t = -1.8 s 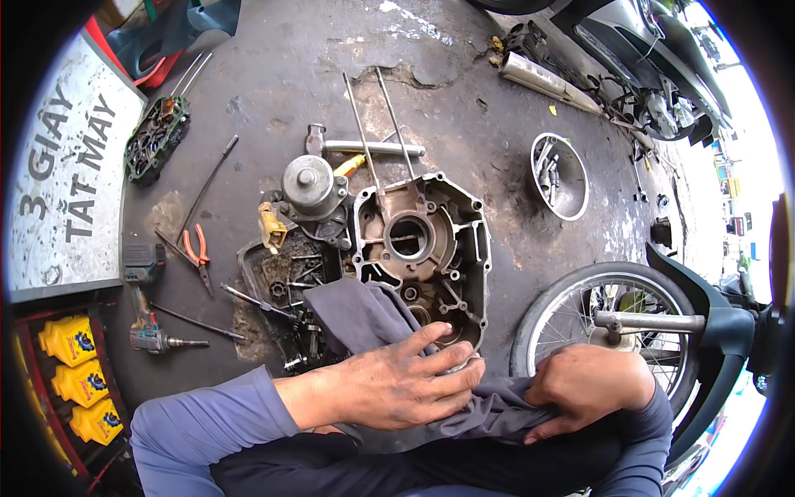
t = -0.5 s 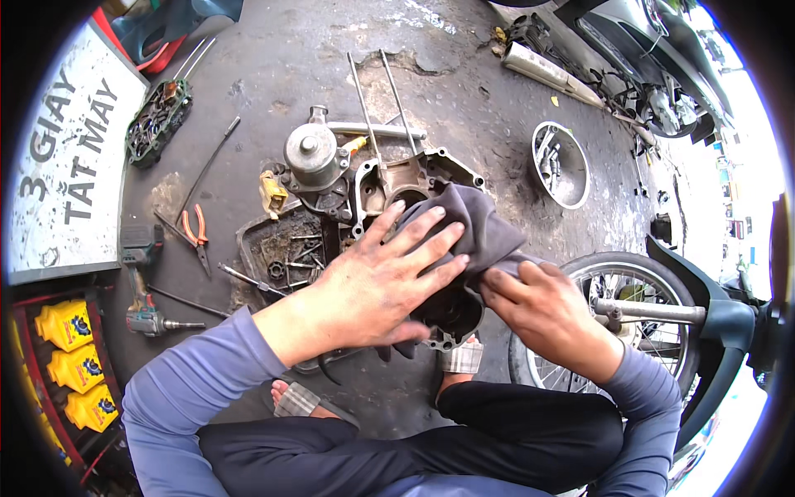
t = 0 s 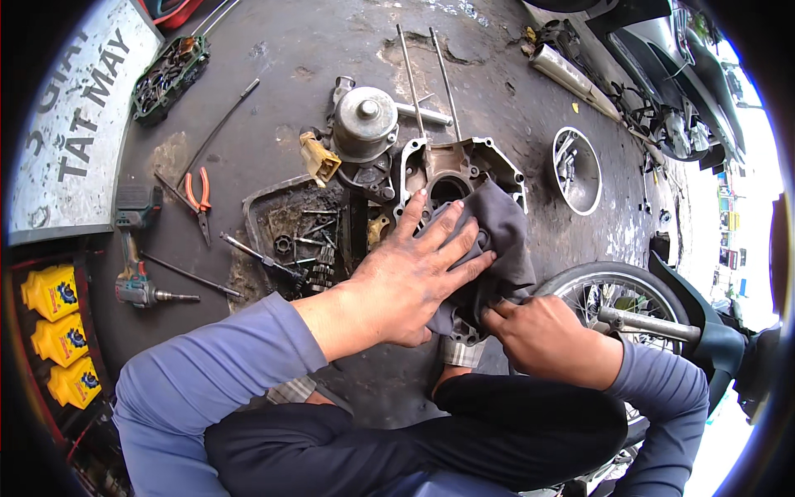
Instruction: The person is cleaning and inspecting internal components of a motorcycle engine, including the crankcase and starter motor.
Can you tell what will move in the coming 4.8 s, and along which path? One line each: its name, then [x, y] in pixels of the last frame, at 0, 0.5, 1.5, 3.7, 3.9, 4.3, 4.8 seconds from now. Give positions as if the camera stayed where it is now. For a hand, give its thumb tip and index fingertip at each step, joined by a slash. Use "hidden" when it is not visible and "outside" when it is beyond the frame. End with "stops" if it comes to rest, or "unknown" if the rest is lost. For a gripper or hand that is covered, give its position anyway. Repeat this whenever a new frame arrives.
grey cleaning cloth: [491, 242] [499, 250] [483, 260] [545, 262] stops
metal crankcase half with starter motor: [452, 209] [452, 209] [452, 209] [452, 209] [452, 209] [463, 234] [427, 36]
left hand: [423, 326]/[488, 254] [429, 325]/[490, 255] [413, 327]/[479, 254] [308, 82]/[340, 58] [324, 159]/[363, 100] [349, 147]/[359, 100] unknown
right hand: [505, 337]/[501, 319] [491, 340]/[477, 331] [524, 314]/[515, 303] [508, 303]/[514, 284] [488, 347]/[492, 314] [500, 330]/[485, 290] [650, 134]/[595, 104]

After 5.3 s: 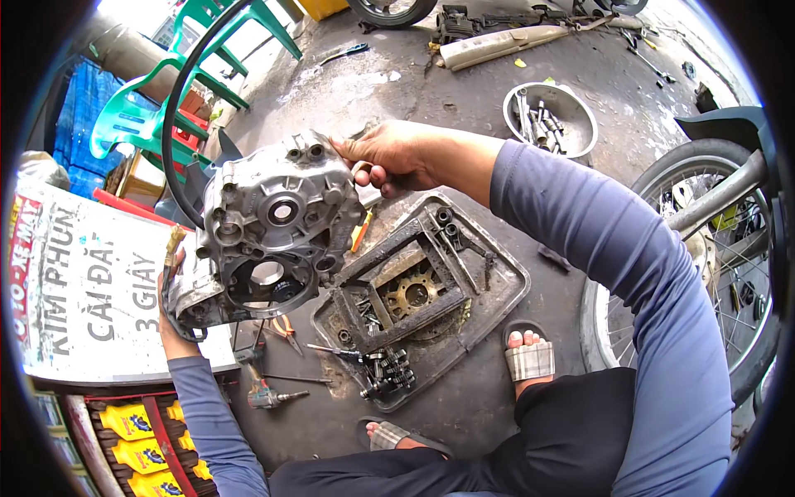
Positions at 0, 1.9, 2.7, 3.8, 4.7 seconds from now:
metal crankcase half with starter motor: [273, 236] [307, 263] [247, 356] [246, 359] [281, 316]
left hand: [134, 275]/[147, 255] [198, 294]/[193, 254] [163, 467]/[115, 438] [164, 462]/[126, 443] [199, 420]/[153, 393]
right hand: [330, 141]/[344, 171] [389, 185]/[380, 195] [361, 368]/[343, 326] [354, 365]/[328, 325] [379, 291]/[380, 280]

